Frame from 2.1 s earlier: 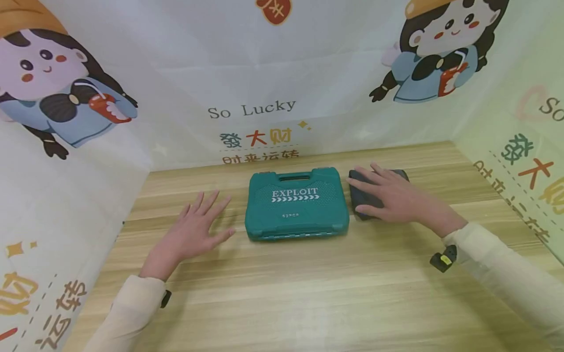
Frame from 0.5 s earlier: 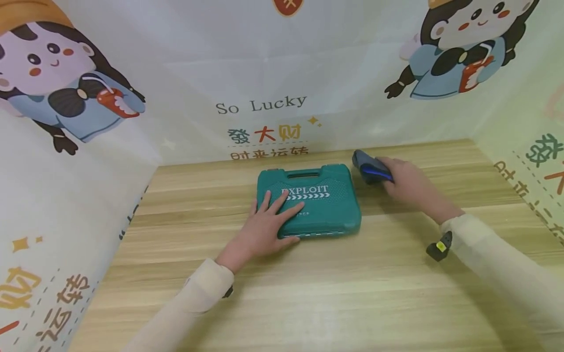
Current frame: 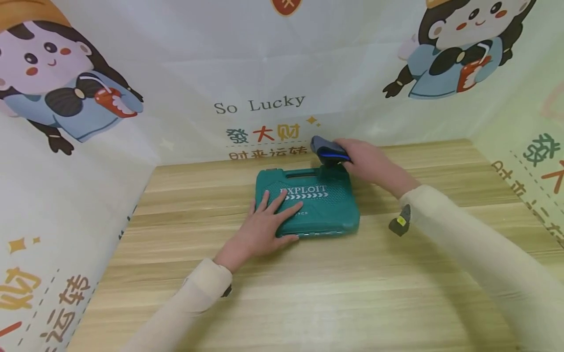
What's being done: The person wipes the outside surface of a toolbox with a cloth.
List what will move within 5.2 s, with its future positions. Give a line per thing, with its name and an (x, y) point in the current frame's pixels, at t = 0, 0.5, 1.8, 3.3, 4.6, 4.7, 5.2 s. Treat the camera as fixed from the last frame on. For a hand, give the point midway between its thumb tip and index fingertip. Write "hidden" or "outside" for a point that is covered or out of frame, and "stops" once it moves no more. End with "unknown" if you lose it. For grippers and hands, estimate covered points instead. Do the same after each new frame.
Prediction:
dark gray-blue folded cloth: (331, 153) (294, 161) (273, 170) (291, 166) (321, 163) (324, 162) (332, 162)
right hand: (327, 155) (290, 159) (265, 170) (284, 172) (319, 166) (323, 166) (329, 165)

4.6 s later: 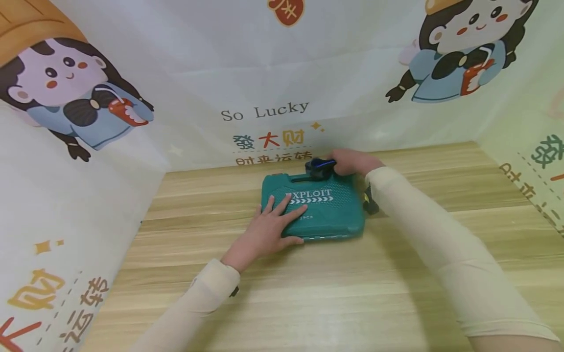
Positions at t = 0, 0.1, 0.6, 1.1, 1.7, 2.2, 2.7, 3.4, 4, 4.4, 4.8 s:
dark gray-blue folded cloth: (326, 167) (328, 166) (336, 166) (345, 166) (354, 173) (364, 185) (370, 196) (371, 200) (370, 200) (367, 193) (360, 176)
right hand: (324, 170) (327, 170) (333, 170) (340, 170) (348, 178) (354, 195) (357, 206) (359, 211) (357, 213) (361, 199) (358, 174)

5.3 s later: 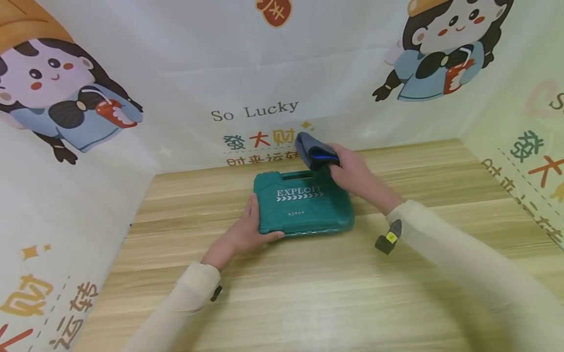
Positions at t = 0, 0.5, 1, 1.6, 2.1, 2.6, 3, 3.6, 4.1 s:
dark gray-blue folded cloth: (317, 154) (277, 178) (277, 182) (279, 182) (282, 181) (285, 181) (294, 178) (307, 176) (313, 176)
right hand: (317, 155) (271, 174) (261, 187) (263, 187) (267, 187) (271, 185) (280, 183) (296, 180) (304, 178)

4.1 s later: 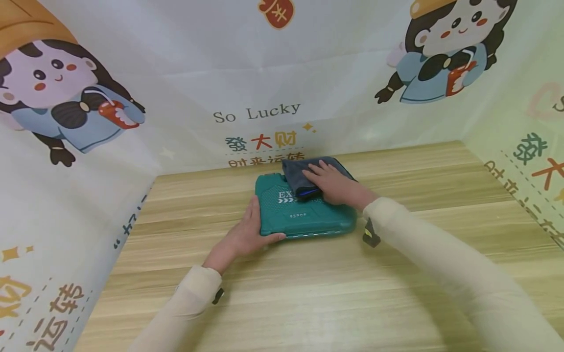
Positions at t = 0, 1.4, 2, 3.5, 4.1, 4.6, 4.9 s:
dark gray-blue folded cloth: (315, 178) (323, 184) (293, 189) (286, 205) (299, 204) (314, 200) (327, 199)
right hand: (305, 180) (304, 190) (274, 195) (281, 213) (297, 213) (312, 208) (323, 206)

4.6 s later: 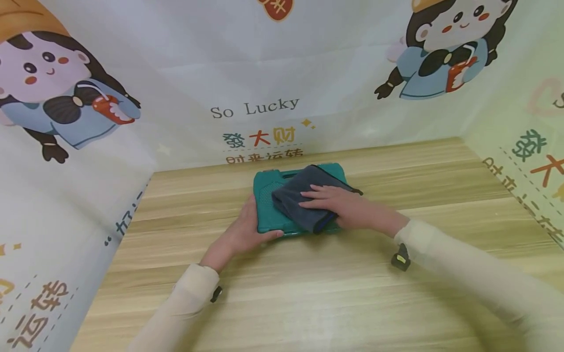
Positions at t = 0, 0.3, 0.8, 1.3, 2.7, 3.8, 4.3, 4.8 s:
dark gray-blue folded cloth: (313, 198) (326, 197) (336, 199) (338, 201) (278, 234) (286, 237) (306, 236) (328, 234)
left hand: (264, 206) (264, 206) (262, 203) (253, 201) (258, 210) (251, 201) unknown
right hand: (311, 205) (322, 203) (323, 205) (321, 208) (268, 245) (282, 248) (300, 246) (320, 242)

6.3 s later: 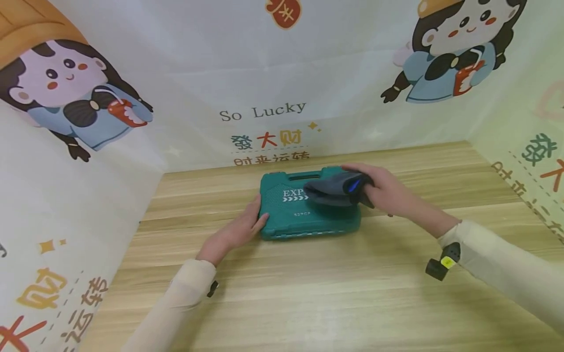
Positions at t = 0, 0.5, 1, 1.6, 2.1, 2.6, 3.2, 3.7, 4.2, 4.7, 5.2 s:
dark gray-blue folded cloth: (339, 190) (311, 167) (283, 170) (279, 178) (244, 176) (235, 174) (254, 182) (251, 191) (250, 201) (247, 209) (240, 208)
left hand: (258, 201) (277, 190) (284, 171) (260, 172) (228, 169) (227, 168) (253, 185) (250, 195) (248, 207) (249, 215) (241, 202)
right hand: (339, 175) (312, 156) (278, 172) (270, 200) (316, 209) (329, 201) unknown

